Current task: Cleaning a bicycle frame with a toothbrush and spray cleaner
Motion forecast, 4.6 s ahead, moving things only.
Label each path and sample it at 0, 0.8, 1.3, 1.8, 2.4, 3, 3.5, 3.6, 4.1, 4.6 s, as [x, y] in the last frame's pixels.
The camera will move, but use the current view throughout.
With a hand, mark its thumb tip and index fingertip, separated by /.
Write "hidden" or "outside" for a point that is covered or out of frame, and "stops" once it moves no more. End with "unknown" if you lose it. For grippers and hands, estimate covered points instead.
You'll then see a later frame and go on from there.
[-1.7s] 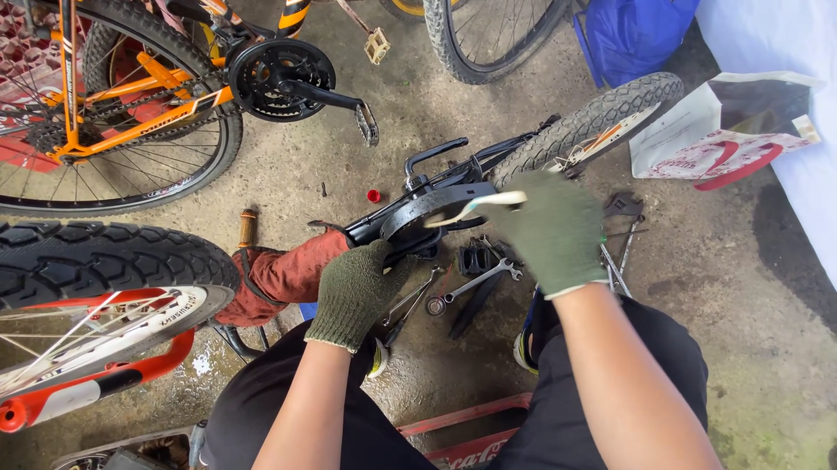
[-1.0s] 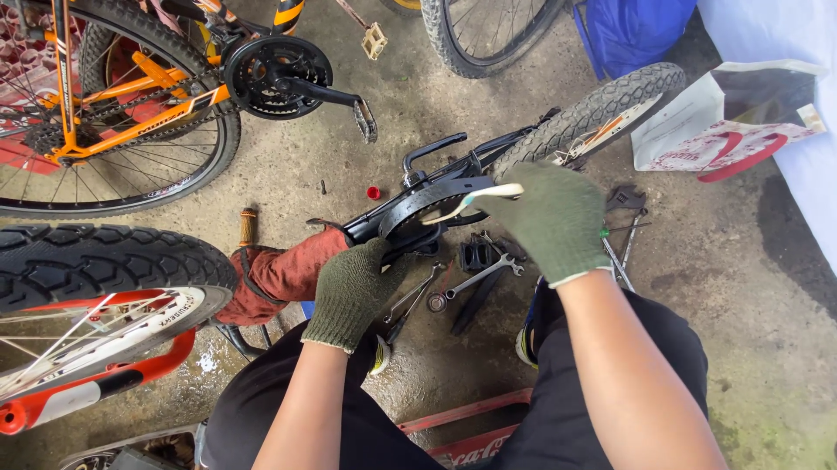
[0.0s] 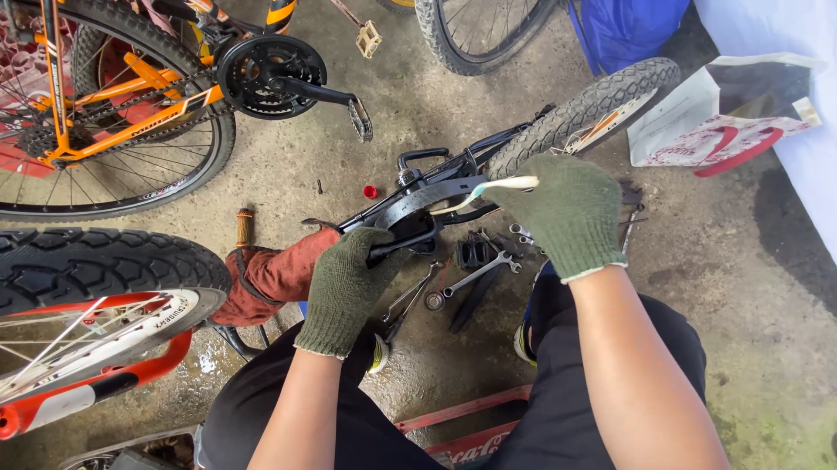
white and teal toothbrush: [481, 191] [452, 203] [464, 198] [459, 202] [481, 190] [488, 189] [491, 188] [482, 192] [503, 199] [517, 241]
left hand: [402, 255]/[392, 238] [422, 242]/[408, 210] [419, 243]/[427, 220] [397, 244]/[385, 202] [394, 232]/[390, 205] [392, 230]/[387, 206] [393, 231]/[387, 206] [394, 231]/[387, 207] [393, 230]/[388, 204] [401, 236]/[390, 209]
right hand: [477, 194]/[506, 198] [440, 212]/[479, 212] [452, 205]/[490, 204] [457, 208]/[489, 197] [452, 208]/[491, 206] [490, 202]/[515, 191] [500, 195]/[523, 187] [486, 202]/[509, 190] [515, 208]/[543, 198] [544, 265]/[549, 253]

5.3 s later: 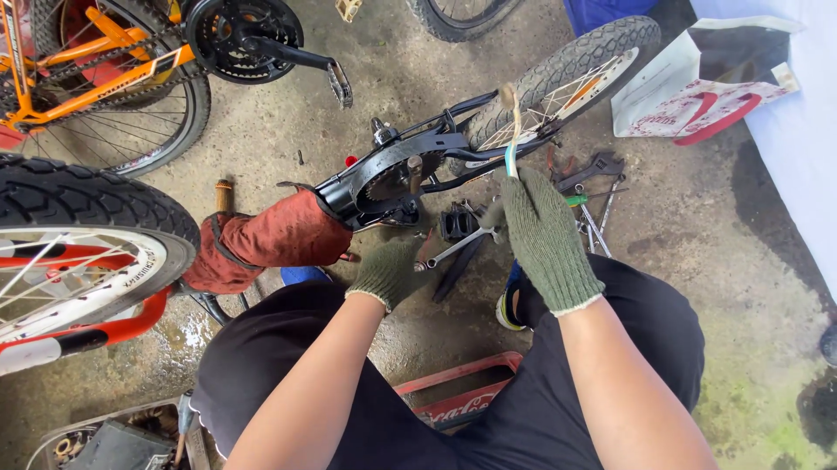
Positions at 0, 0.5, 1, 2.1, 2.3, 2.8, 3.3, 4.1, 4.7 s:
white and teal toothbrush: [513, 150] [503, 151] [492, 150] [523, 127] [521, 117] [497, 132] [475, 143] stops
blue spray can with red straw: hidden hidden hidden [466, 207] [430, 206] [395, 178] [382, 168] [392, 173] [393, 170]
left hand: [434, 252]/[425, 241] [434, 277]/[407, 252] [421, 278]/[413, 258] [472, 219]/[418, 137] [437, 185]/[379, 119] [417, 157]/[370, 108] [416, 147]/[352, 98] [430, 150]/[375, 113] [416, 152]/[383, 117]
right hand: [488, 195]/[484, 184] [483, 182]/[490, 161] [492, 187]/[496, 170] [502, 160]/[503, 145] [511, 183]/[510, 155] [499, 172]/[495, 161] [489, 187]/[478, 166] [495, 177]/[484, 160] [489, 177]/[478, 158]

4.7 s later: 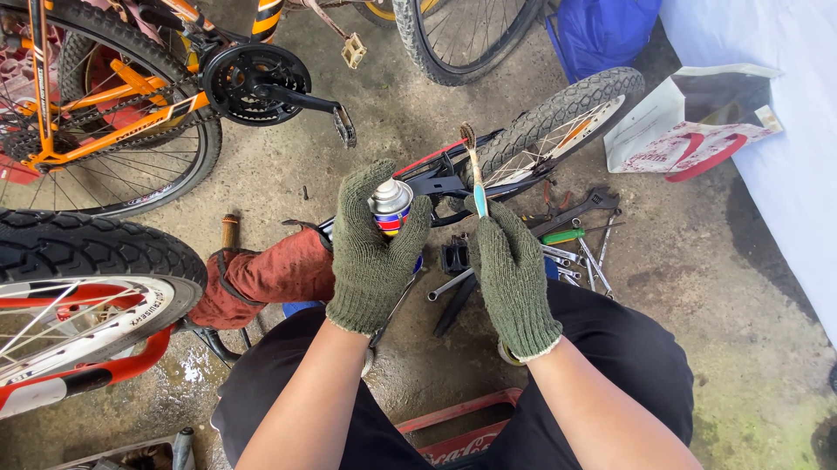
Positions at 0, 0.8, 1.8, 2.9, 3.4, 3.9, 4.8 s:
white and teal toothbrush: [477, 191] [477, 190] [477, 190] [476, 191] [478, 191] [477, 191] [562, 163]
blue spray can with red straw: [396, 222] [394, 222] [395, 221] [393, 219] [395, 220] [392, 221] [457, 291]
left hand: [418, 205]/[387, 174] [429, 203]/[377, 168] [424, 191]/[375, 163] [417, 207]/[370, 164] [422, 198]/[380, 171] [425, 202]/[380, 171] [492, 297]/[481, 256]
right hand: [489, 224]/[477, 206] [479, 235]/[469, 211] [492, 226]/[484, 203] [491, 224]/[486, 207] [487, 223]/[471, 207] [485, 227]/[480, 214] [557, 199]/[551, 181]

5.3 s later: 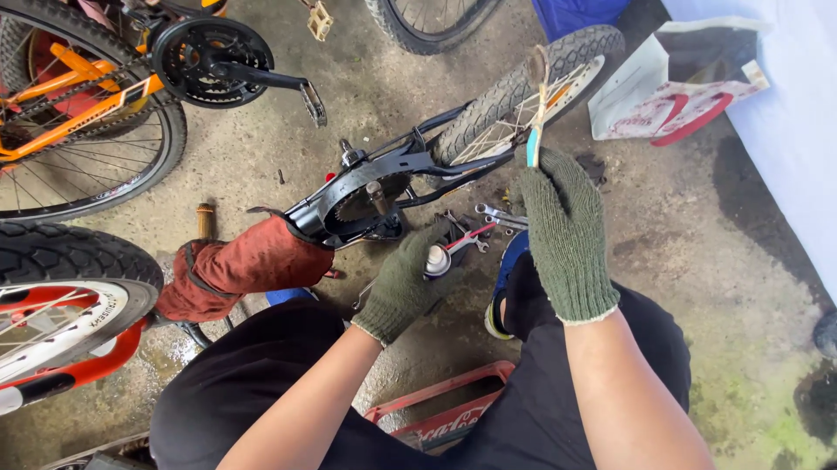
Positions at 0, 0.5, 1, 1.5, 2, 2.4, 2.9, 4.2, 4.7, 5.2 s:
white and teal toothbrush: [538, 128] [467, 182] [437, 203] [431, 206] [426, 201] [416, 215] [433, 188] [415, 190] stops
left hand: [462, 269]/[443, 223] [430, 252]/[421, 239] [408, 279]/[402, 250] [408, 291]/[399, 269] [430, 270]/[430, 253] [369, 210]/[360, 188] [352, 205]/[352, 180] [365, 190]/[362, 164] [371, 187]/[359, 149] [373, 188]/[365, 152]
right hand: [528, 175]/[525, 154] [478, 215]/[475, 199] [446, 236]/[445, 214] [447, 242]/[444, 221] [437, 238]/[433, 215] [431, 242]/[427, 218] [448, 187]/[447, 163] [434, 189]/[420, 169] [428, 194]/[422, 179] [427, 198]/[425, 179]

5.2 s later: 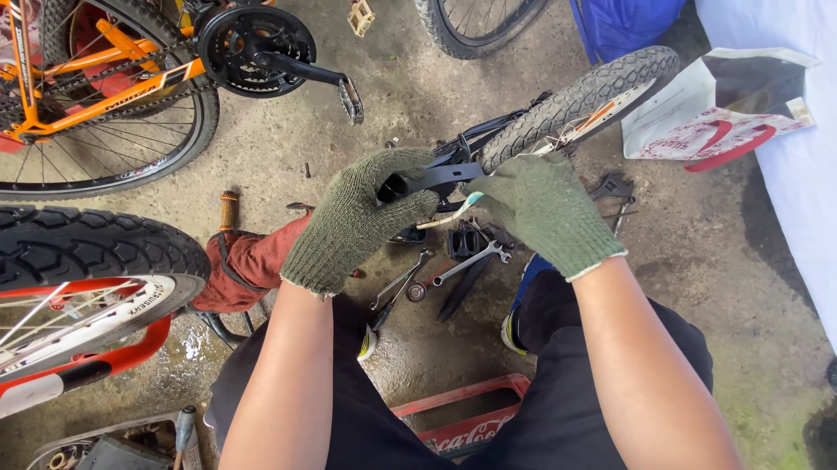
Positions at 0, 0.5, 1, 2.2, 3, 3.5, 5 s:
left hand: [439, 200]/[431, 161] [437, 200]/[428, 153] [437, 201]/[427, 146] [438, 200]/[424, 137] [435, 202]/[415, 135] stops

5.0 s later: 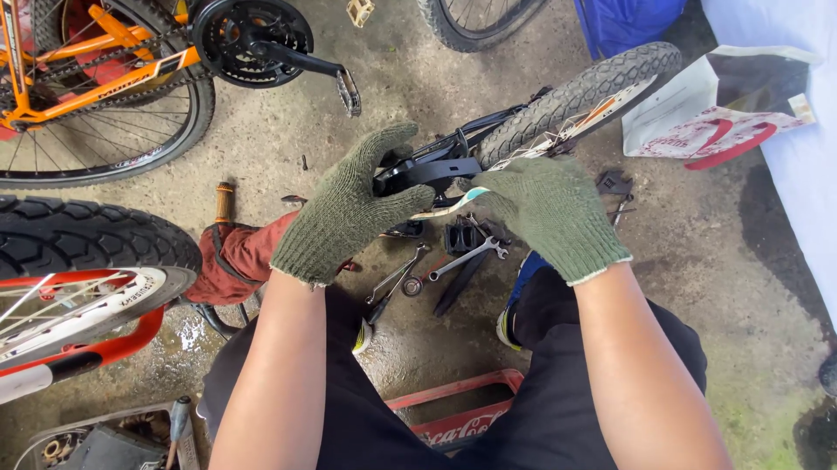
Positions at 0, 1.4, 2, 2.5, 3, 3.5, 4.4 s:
left hand: [425, 204]/[408, 132] [421, 197]/[404, 128] [423, 201]/[408, 126] [412, 190]/[400, 124] [422, 201]/[405, 125] stops

